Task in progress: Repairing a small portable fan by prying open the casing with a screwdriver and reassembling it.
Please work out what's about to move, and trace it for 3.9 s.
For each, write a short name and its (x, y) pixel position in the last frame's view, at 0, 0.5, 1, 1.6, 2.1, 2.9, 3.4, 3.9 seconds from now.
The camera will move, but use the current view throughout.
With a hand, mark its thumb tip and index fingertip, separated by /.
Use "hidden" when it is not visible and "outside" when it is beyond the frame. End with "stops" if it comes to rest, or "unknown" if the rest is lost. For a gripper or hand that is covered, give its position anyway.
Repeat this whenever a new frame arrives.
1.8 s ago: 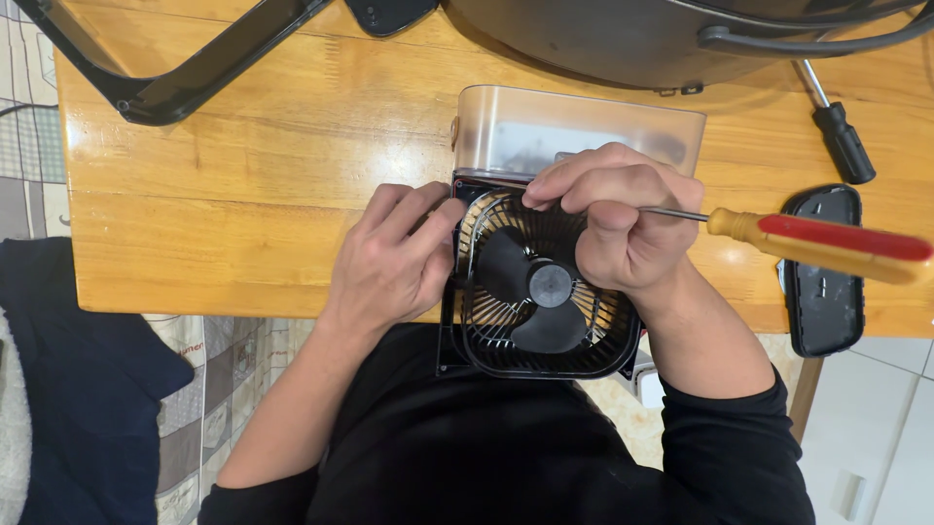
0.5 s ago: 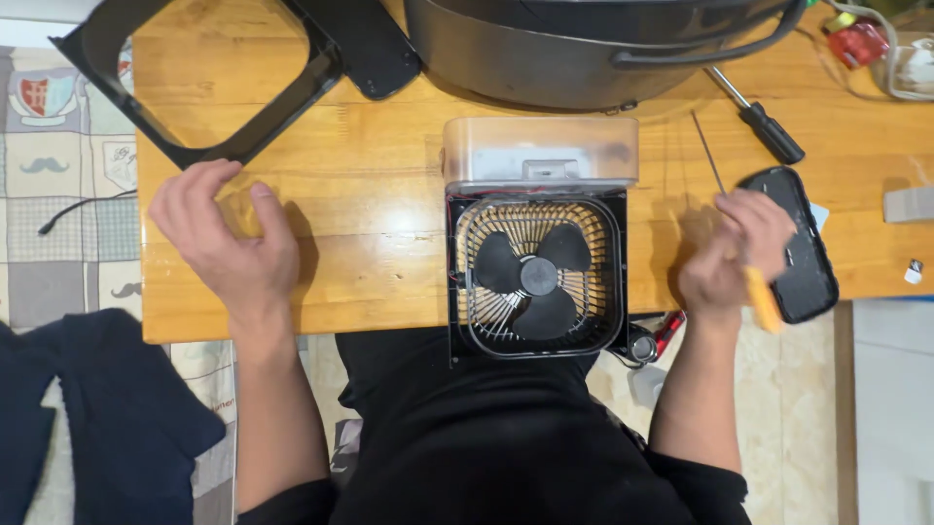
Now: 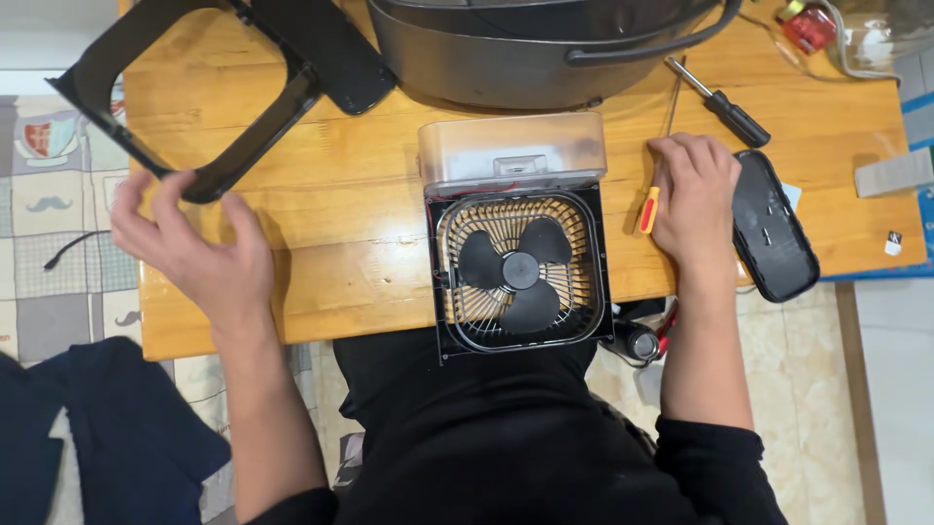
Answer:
red and yellow screwdriver: (658, 168) (643, 179) stops
black square fan casing frame: (190, 85) (177, 93) (262, 156) (674, 266) (524, 275) (544, 258) (784, 178) (798, 187)
flat black fan base plate: (333, 51) (333, 51) (333, 51) (333, 51) (333, 51) (333, 51) (327, 64) (150, 229)
left hand: (223, 196)/(199, 177) (211, 175)/(194, 185) (295, 287)/(307, 285) (536, 369)/(527, 328) (365, 353)/(386, 273) (398, 262)/(379, 203) (353, 120)/(329, 121) (9, 258)/(77, 207)
right hand: (662, 165)/(652, 143) (684, 168)/(666, 140) (679, 202)/(676, 184) (596, 409)/(598, 389) (584, 362)/(566, 364) (601, 344)/(583, 337) (785, 341)/(737, 318) (790, 339)/(760, 310)

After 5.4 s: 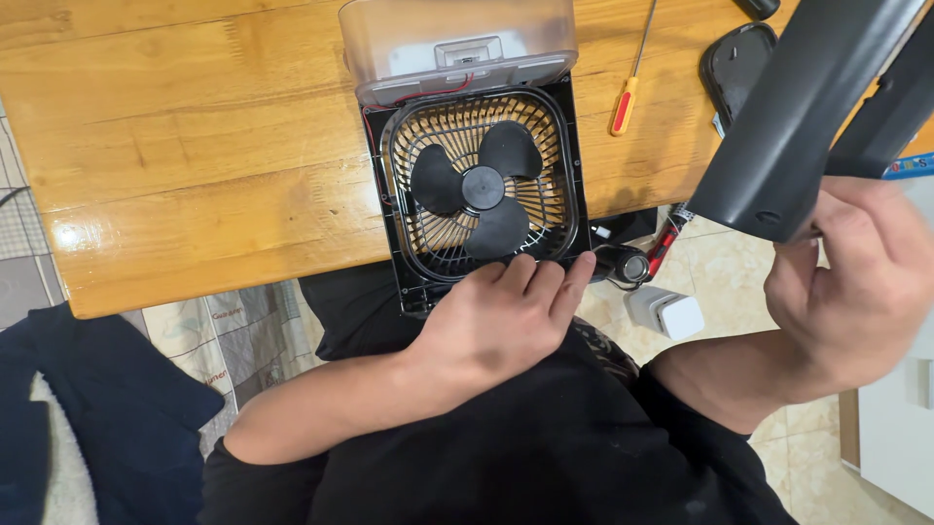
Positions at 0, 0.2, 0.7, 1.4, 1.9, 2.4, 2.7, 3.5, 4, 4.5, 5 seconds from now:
black square fan casing frame: (825, 109) (815, 114) (794, 111) (785, 129) (785, 121) (781, 106) (778, 74) (767, 48) (759, 53) (751, 56) (750, 53)
flat black fan base plate: hidden hidden hidden (524, 278) (530, 278) (535, 279) (525, 290) (383, 288) (332, 223) stops
portable fan body with clear tank: (476, 156) (476, 158) (469, 160) (457, 159) (460, 157) (461, 157) (469, 157) (304, 168) (241, 130) stops
left hand: (538, 284)/(585, 256) (531, 286)/(580, 256) (555, 284)/(578, 263) (546, 275)/(553, 260) (555, 273)/(556, 259) (538, 272)/(550, 251) (505, 273)/(524, 231) (395, 284)/(366, 276) (347, 228)/(320, 227) (335, 240)/(320, 226) (320, 248)/(310, 231)
right hand: (828, 227)/(800, 199) (818, 222)/(793, 199) (802, 221)/(783, 203) (787, 183)/(809, 161) (780, 177)/(793, 174) (778, 179)/(781, 188) (767, 179)/(769, 189) (764, 185)/(761, 194) (751, 179)/(757, 187) (754, 181)/(755, 187) (756, 184)/(748, 186)

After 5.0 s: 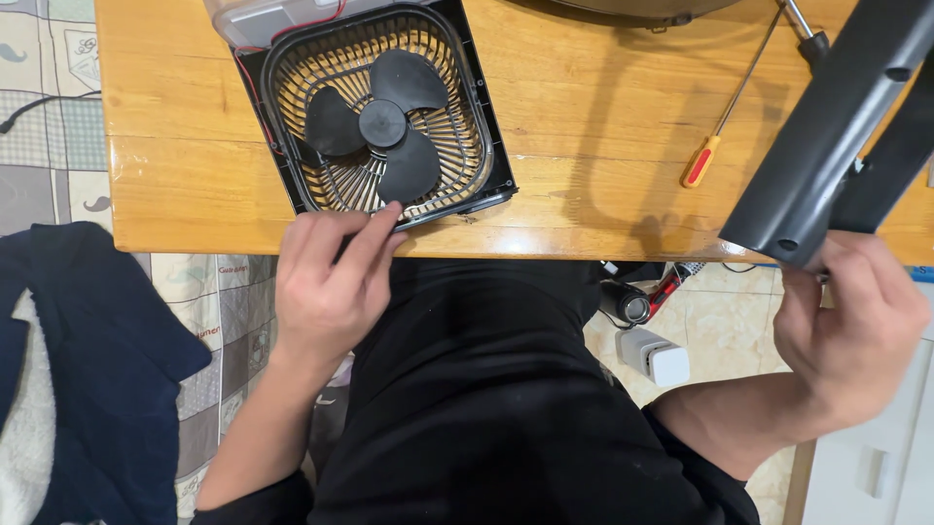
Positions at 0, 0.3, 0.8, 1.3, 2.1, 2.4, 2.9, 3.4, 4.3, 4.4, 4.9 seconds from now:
black square fan casing frame: (842, 137) (840, 130) (838, 125) (837, 120) (491, 174) (431, 167) (438, 157) (422, 165) (449, 178) (462, 183) (476, 187)
flat black fan base plate: (460, 210) (455, 211) (454, 211) (455, 211) (487, 258) (456, 274) hidden hidden hidden hidden hidden
portable fan body with clear tank: (371, 95) (370, 94) (370, 92) (369, 92) (422, 130) (416, 131) (417, 132) (417, 132) (441, 145) (454, 150) (469, 155)
left hand: (397, 229)/(396, 211) (392, 231)/(393, 217) (376, 240)/(403, 221) (378, 242)/(403, 222) (363, 271)/(373, 233) (357, 270)/(269, 154) (366, 243)/(279, 143) (364, 232)/(281, 136) (384, 255)/(312, 151) (396, 257)/(326, 153) (407, 255)/(342, 148)
right hand: (816, 259)/(811, 260) (818, 255)/(807, 255) (818, 256)/(806, 256) (817, 264)/(801, 256) (543, 291)/(496, 289) (493, 286)/(430, 291) (499, 265)/(445, 270) (484, 285)/(486, 226) (559, 179)/(562, 101) (571, 187)/(575, 112) (594, 182)/(594, 120)

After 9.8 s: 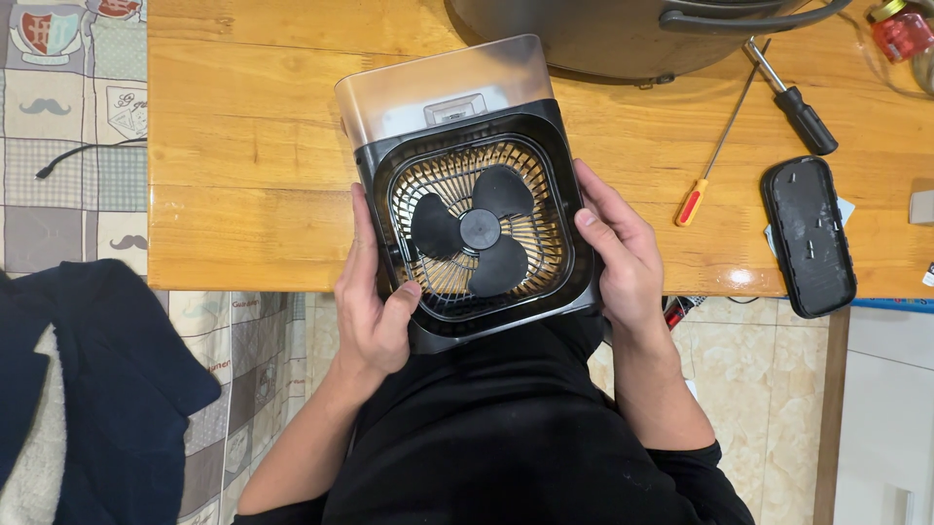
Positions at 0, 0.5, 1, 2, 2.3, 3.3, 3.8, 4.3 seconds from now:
black square fan casing frame: (479, 226) (478, 226) (488, 233) (527, 248) (533, 251) (531, 279) (533, 279) (529, 259)
portable fan body with clear tank: (473, 197) (473, 197) (486, 176) (544, 168) (556, 175) (570, 198) (568, 196) (562, 179)
left hand: (412, 292)/(356, 192) (394, 251)/(355, 187) (375, 257)/(334, 187) (424, 257)/(390, 157) (426, 268)/(397, 158) (445, 303)/(423, 177) (445, 303)/(426, 188) (415, 275)/(436, 219)
right hand: (586, 214)/(585, 166) (576, 218)/(581, 170) (597, 243)/(623, 186) (650, 230)/(625, 190) (648, 237)/(620, 212) (689, 251)/(674, 197) (686, 254)/(669, 205) (654, 252)/(637, 209)

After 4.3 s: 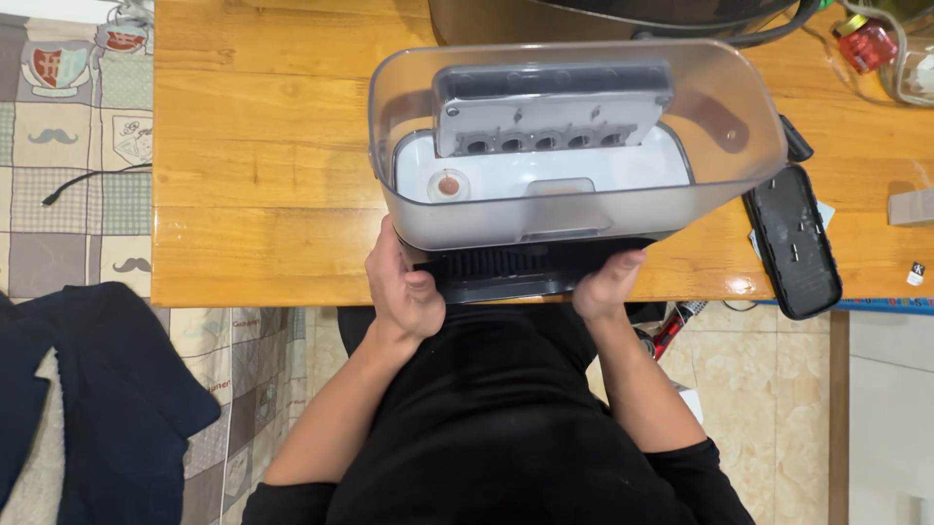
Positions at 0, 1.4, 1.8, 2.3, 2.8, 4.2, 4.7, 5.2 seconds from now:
portable fan body with clear tank: (547, 190) (566, 245) (568, 247) (562, 247) (566, 248) (570, 251) (567, 242) (507, 227)
left hand: (404, 283)/(426, 230) (455, 245)/(426, 233) (460, 234)/(432, 230) (457, 247)/(429, 247) (446, 249)/(421, 252) (469, 245)/(433, 223) (464, 254)/(431, 235) (420, 259)/(425, 209)
right hand: (641, 258)/(623, 217) (593, 242)/(609, 220) (595, 250)/(608, 231) (592, 252)/(606, 234) (588, 254)/(602, 236) (563, 237)/(582, 216) (567, 248)/(590, 224) (585, 253)/(572, 217)

